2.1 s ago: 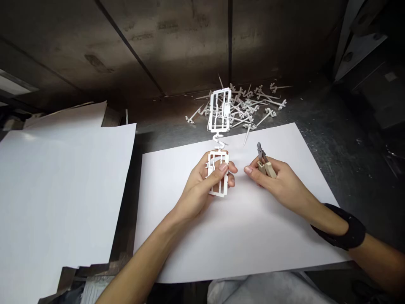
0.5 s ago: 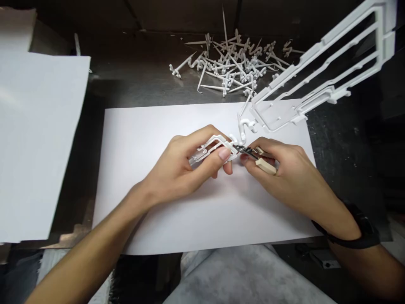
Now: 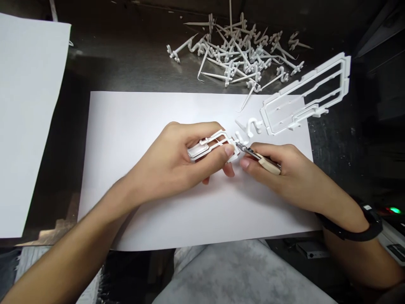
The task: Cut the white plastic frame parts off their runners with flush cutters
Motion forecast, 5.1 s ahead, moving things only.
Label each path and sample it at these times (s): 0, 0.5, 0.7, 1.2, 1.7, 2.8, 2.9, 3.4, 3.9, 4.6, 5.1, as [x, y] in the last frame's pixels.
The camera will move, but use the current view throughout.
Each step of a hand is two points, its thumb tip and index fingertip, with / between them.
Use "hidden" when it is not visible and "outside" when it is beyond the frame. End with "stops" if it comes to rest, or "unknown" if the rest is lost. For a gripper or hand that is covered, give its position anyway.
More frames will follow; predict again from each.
flush cutters with cream handles: [257, 157] [257, 162] [256, 163] [262, 163] [291, 130] [295, 123] [273, 127] [272, 135] [259, 150] [259, 154] [259, 153]
white plastic frame part: [212, 148] [216, 148] [215, 149] [212, 164] [216, 179] stops
white plastic frame part: [306, 95] [289, 107] [287, 109] [244, 117] [244, 117] [225, 140] [214, 133] [209, 133] [213, 137] stops
white S-shaped plastic runner: [251, 128] [248, 132] [247, 133] [223, 118] [223, 118] [242, 87] [236, 80] [242, 89] [252, 104] [250, 117] [251, 116]
left hand: [245, 151]/[238, 166] [247, 153]/[239, 170] [244, 153]/[236, 171] [232, 173]/[231, 182] [226, 139]/[222, 125] [240, 139]/[243, 135] [232, 127]/[234, 125] [233, 125]/[232, 129] [239, 133]/[235, 140] [239, 142]/[230, 150] [240, 141]/[229, 148]
right hand: [242, 162]/[249, 173] [240, 166]/[254, 182] [239, 167]/[252, 185] [240, 172]/[273, 186] [268, 133]/[270, 147] [263, 125]/[257, 133] [252, 132]/[250, 133] [251, 139]/[261, 153] [246, 154]/[259, 166] [244, 157]/[250, 167] [244, 156]/[254, 167]

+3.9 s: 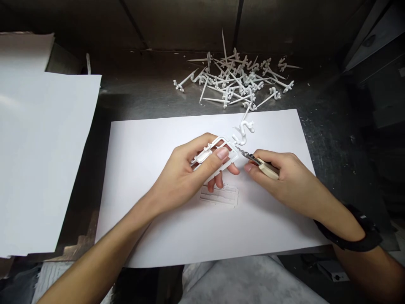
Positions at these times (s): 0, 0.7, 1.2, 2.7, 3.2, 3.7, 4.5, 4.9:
flush cutters with cream handles: [259, 164] [259, 168] [259, 167] [256, 171] [257, 172] [258, 173] [255, 170] [256, 168]
white S-shaped plastic runner: [244, 131] [245, 140] [245, 139] [247, 148] [248, 150] [249, 150] [248, 148] [248, 146]
left hand: [236, 155]/[234, 159] [237, 162]/[230, 168] [238, 161]/[229, 166] [235, 165]/[233, 173] [235, 170]/[234, 174] [240, 170]/[234, 177] [241, 167]/[235, 173] [238, 167]/[235, 170]
right hand: [247, 168]/[260, 179] [245, 172]/[252, 181] [245, 171]/[255, 180] [244, 174]/[251, 186] [244, 175]/[247, 186] [240, 178]/[252, 191] [244, 172]/[260, 186] [248, 171]/[260, 179]

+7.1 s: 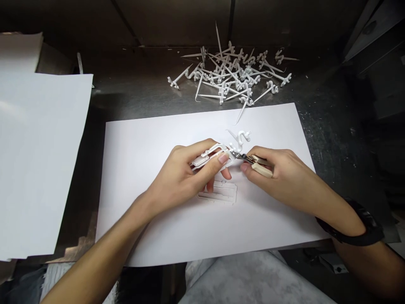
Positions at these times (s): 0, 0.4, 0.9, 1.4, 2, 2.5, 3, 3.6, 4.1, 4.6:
flush cutters with cream handles: [254, 163] [257, 166] [256, 163] [258, 162] [258, 164] [263, 148] [268, 146] [279, 136] [264, 148] [262, 150]
white plastic frame part: [211, 158] [213, 160] [213, 160] [213, 160] [215, 161] [206, 150] [199, 139] [200, 140] [199, 143] [170, 152]
white S-shaped plastic runner: [240, 139] [242, 141] [246, 141] [246, 144] [263, 81] stops
left hand: [233, 162]/[229, 171] [234, 164]/[230, 175] [232, 162]/[232, 166] [231, 164]/[236, 165] [229, 164]/[236, 161] [215, 136]/[221, 127] [169, 107]/[206, 107] [172, 111]/[203, 110] [176, 113]/[201, 111] [175, 118]/[186, 133]
right hand: [246, 168]/[255, 174] [241, 171]/[254, 179] [252, 169]/[263, 167] [258, 162]/[268, 166] [263, 161]/[272, 171] [264, 153]/[275, 157] [276, 151]/[283, 158] [280, 143]/[278, 120] [262, 153]/[264, 145] [261, 157]/[263, 147]

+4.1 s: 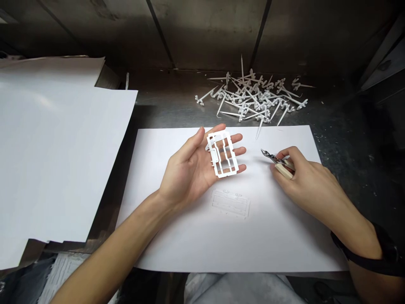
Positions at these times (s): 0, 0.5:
white plastic frame part: [222, 154] [199, 160]
left hand: [207, 127]/[227, 126] [204, 130]/[217, 145]

